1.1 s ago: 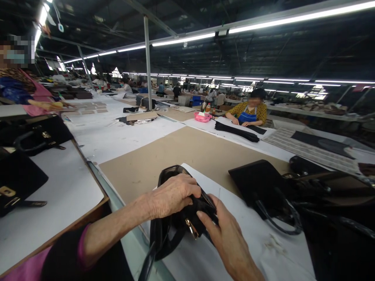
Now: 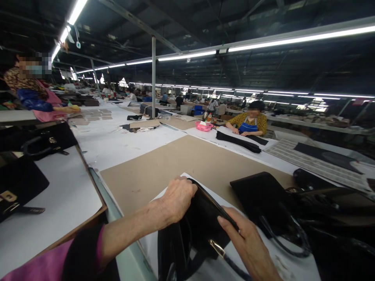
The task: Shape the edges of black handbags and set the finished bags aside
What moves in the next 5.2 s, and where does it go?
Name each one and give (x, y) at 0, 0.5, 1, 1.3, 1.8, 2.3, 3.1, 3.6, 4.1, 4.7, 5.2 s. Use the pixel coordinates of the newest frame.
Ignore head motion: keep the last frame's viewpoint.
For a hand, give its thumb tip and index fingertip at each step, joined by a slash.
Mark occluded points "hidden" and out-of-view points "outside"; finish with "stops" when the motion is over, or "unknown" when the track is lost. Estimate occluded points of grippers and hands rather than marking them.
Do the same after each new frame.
black handbag with gold clasp: (192, 228) (194, 220) (192, 220) (190, 217) (189, 219) stops
left hand: (191, 196)/(190, 201) (192, 186)/(190, 185) (192, 186)/(196, 189) (194, 185)/(192, 190) (191, 186)/(189, 189) (193, 183)/(192, 189) (193, 185)/(194, 187) (193, 185)/(193, 187) (191, 186)/(192, 188) stops
right hand: (221, 217)/(214, 214) (222, 217)/(215, 213) (222, 215)/(215, 213) (218, 216)/(217, 204) (213, 206)/(213, 209) (214, 201)/(214, 208) (214, 204)/(212, 202) (213, 198)/(214, 205) (210, 199)/(210, 203) (194, 189)/(193, 193) (233, 200)/(230, 210)

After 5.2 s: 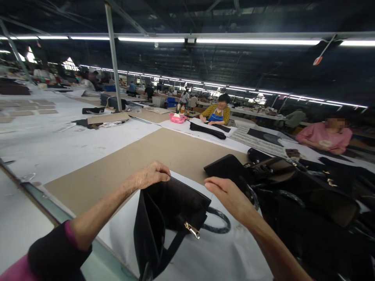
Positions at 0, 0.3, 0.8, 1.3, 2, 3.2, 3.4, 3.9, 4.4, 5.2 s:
black handbag with gold clasp: (166, 212) (166, 212) (164, 214) (163, 213) (162, 214) (163, 216) (165, 212) (165, 220) (170, 219) (168, 213)
left hand: (169, 179)/(169, 182) (168, 178)/(168, 182) (166, 179)/(168, 181) (155, 165)/(161, 165) (139, 195)/(143, 178) (150, 268)/(127, 231) (131, 252)/(130, 229) (121, 236)/(129, 226) (144, 216)/(147, 203) (141, 203)/(146, 200)
right hand: (208, 183)/(205, 193) (200, 198)/(201, 207) (201, 199)/(200, 209) (162, 184)/(151, 164) (148, 182)/(149, 187) (152, 183)/(146, 186) (156, 175)/(158, 181) (178, 191)/(182, 196) (178, 191)/(179, 193) (177, 187)/(181, 193)

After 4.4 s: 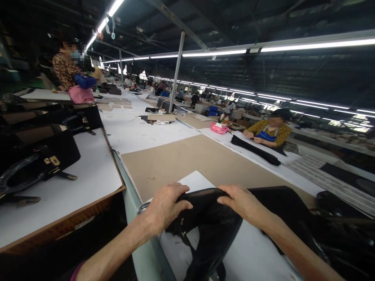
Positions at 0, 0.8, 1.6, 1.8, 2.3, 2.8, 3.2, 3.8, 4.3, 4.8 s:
black handbag with gold clasp: (211, 221) (209, 214) (211, 215) (211, 216) (201, 217) (196, 216) (196, 215) (198, 217) (203, 219) (206, 218)
left hand: (191, 205)/(192, 196) (190, 194)/(191, 193) (200, 192)/(199, 194) (207, 192)/(205, 194) (196, 187)/(194, 194) (200, 188)/(202, 188) (206, 188)/(206, 189) (205, 189)/(210, 190) (202, 195)/(210, 197) (202, 198)/(216, 197)
right hand: (221, 199)/(220, 202) (219, 195)/(223, 203) (218, 191)/(225, 200) (218, 191)/(221, 199) (216, 202)/(214, 186) (213, 193)/(215, 201) (212, 191)/(218, 202) (213, 193)/(215, 201) (214, 190)/(211, 196) (217, 191)/(214, 197)

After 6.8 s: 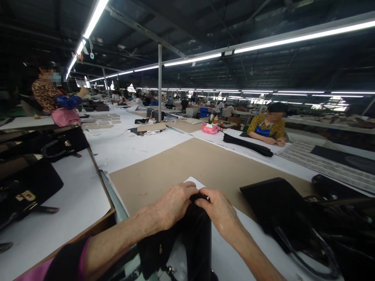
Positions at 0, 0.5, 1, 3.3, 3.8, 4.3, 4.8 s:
black handbag with gold clasp: (187, 231) (184, 229) (184, 232) (213, 237) (212, 233) (210, 237) (208, 235)
left hand: (187, 203)/(202, 200) (185, 198)/(195, 185) (190, 195)/(193, 199) (190, 211)/(206, 197) (207, 207)/(208, 212) (203, 230)/(212, 243) (210, 239)/(210, 231)
right hand: (199, 201)/(195, 200) (196, 201)/(197, 203) (197, 197)/(198, 205) (264, 276)/(260, 255) (240, 228)/(236, 209) (235, 224)/(231, 206) (233, 222)/(230, 206)

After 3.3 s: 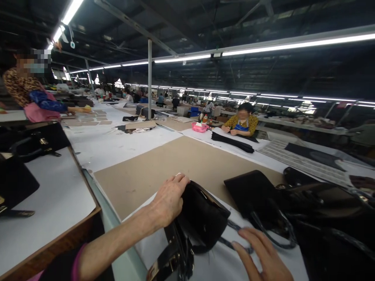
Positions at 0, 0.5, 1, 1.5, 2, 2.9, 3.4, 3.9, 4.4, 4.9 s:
black handbag with gold clasp: (195, 222) (194, 219) (192, 222) (191, 221) (188, 219) (188, 208) (188, 211) (187, 213) (187, 210) (186, 209)
left hand: (175, 200)/(190, 187) (191, 196)/(191, 201) (185, 216)/(193, 226) (192, 223)/(193, 217) (190, 206)/(188, 216) (182, 180)/(185, 184) (187, 189)/(193, 190) (187, 188)/(189, 193) (189, 185)/(187, 189) (189, 184)/(187, 189)
right hand: (235, 249)/(234, 233) (219, 212)/(216, 197) (215, 210)/(212, 195) (214, 208)/(212, 195) (211, 206)/(209, 195) (209, 200)/(207, 199) (209, 199)/(207, 200) (209, 200)/(207, 201) (205, 200)/(209, 192) (206, 194)/(205, 195)

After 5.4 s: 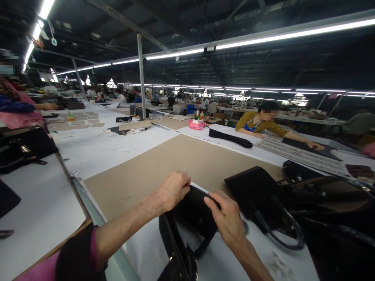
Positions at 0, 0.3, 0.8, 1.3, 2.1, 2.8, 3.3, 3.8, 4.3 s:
black handbag with gold clasp: (186, 219) (184, 218) (183, 219) (186, 222) (200, 238) (200, 241) (203, 242) (208, 240) (204, 234)
left hand: (187, 188)/(187, 193) (186, 188)/(188, 192) (185, 187)/(186, 191) (181, 187)/(184, 178) (171, 214)/(187, 200) (176, 210)/(191, 194) (191, 209)/(202, 209) (201, 206)/(202, 210) (196, 196)/(199, 203)
right hand: (209, 198)/(206, 202) (205, 194)/(208, 200) (199, 190)/(203, 200) (193, 190)/(194, 193) (232, 224)/(242, 237) (227, 225)/(233, 238) (228, 218)/(232, 230) (229, 218)/(235, 231) (227, 224)/(231, 222)

